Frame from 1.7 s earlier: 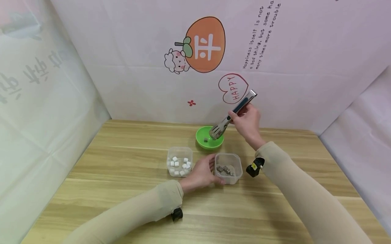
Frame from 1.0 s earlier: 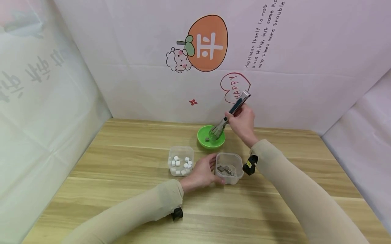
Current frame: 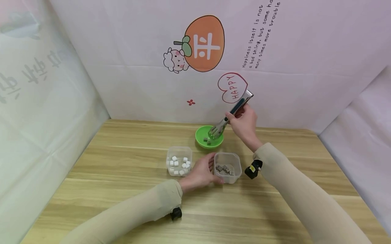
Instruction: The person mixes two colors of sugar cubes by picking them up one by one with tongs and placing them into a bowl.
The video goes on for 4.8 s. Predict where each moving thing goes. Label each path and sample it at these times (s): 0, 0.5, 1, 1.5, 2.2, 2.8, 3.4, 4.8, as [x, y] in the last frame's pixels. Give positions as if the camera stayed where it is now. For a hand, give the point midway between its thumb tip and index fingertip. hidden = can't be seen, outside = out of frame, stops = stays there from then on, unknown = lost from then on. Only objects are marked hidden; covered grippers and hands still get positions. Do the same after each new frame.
metal tongs with dark blue grip: [231, 114] [241, 116] [247, 123] [250, 134] [245, 143] [240, 146] [242, 141] [250, 127]
brown sugar cube: hidden hidden hidden hidden hidden [227, 170] [226, 163] [227, 150]
right hand: [234, 112] [243, 113] [248, 121] [252, 132] [247, 140] [242, 143] [244, 140] [252, 124]

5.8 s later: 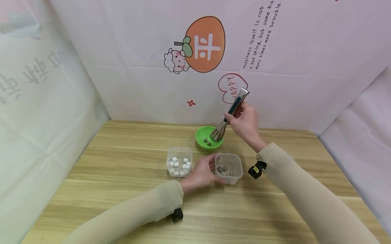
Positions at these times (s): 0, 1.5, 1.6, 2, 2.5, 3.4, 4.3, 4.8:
metal tongs with dark blue grip: [230, 115] [240, 112] [244, 115] [250, 123] [254, 135] [246, 146] [241, 148] [240, 147]
right hand: [232, 113] [241, 108] [244, 111] [252, 123] [256, 134] [246, 145] [242, 147] [241, 146]

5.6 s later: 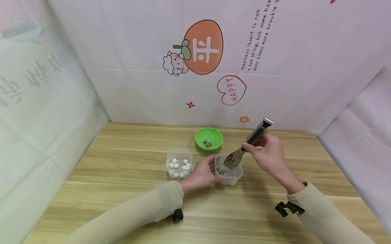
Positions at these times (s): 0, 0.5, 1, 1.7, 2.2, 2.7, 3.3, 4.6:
metal tongs with dark blue grip: [248, 143] [253, 133] [248, 123] [232, 116] [230, 118] [228, 118] [231, 121] [251, 138]
brown sugar cube: [229, 165] [230, 156] [226, 146] [214, 137] [213, 139] [212, 143] stops
right hand: [250, 142] [254, 133] [248, 122] [234, 113] [231, 117] [230, 117] [235, 117] [252, 137]

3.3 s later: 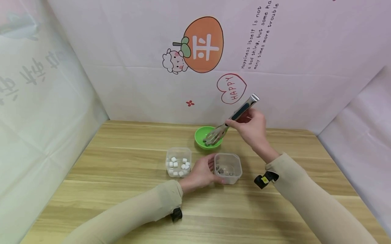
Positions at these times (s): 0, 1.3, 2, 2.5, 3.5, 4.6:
metal tongs with dark blue grip: [232, 120] [251, 138] [240, 147] [236, 150] [238, 148] [248, 136]
brown sugar cube: hidden hidden hidden [223, 170] [224, 168] [227, 159]
right hand: [235, 116] [252, 136] [241, 147] [237, 151] [239, 147] [249, 135]

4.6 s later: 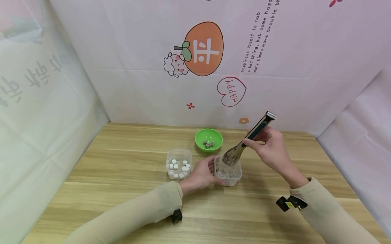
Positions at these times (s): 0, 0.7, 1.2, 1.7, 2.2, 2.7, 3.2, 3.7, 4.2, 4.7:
metal tongs with dark blue grip: [248, 138] [247, 123] [236, 120] [232, 120] [231, 120] [241, 120] [250, 130] [248, 140] [238, 146] [234, 148]
brown sugar cube: [227, 161] [225, 145] [217, 140] [214, 140] [211, 145] [211, 145] [211, 145] hidden hidden hidden
right hand: [249, 137] [248, 121] [239, 117] [235, 119] [234, 118] [243, 119] [251, 127] [250, 138] [240, 145] [234, 147]

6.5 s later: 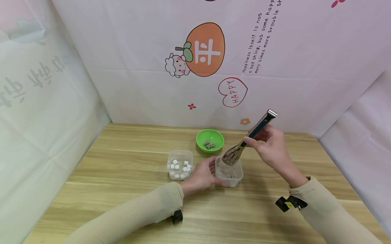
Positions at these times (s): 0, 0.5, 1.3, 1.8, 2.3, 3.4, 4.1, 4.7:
metal tongs with dark blue grip: [249, 138] [249, 128] [233, 118] [228, 121] [233, 119] [250, 138] [240, 150] [236, 152]
brown sugar cube: [227, 160] [227, 150] [216, 140] [213, 141] [211, 145] stops
right hand: [250, 136] [250, 125] [235, 117] [230, 119] [236, 117] [251, 137] [240, 150] [237, 151]

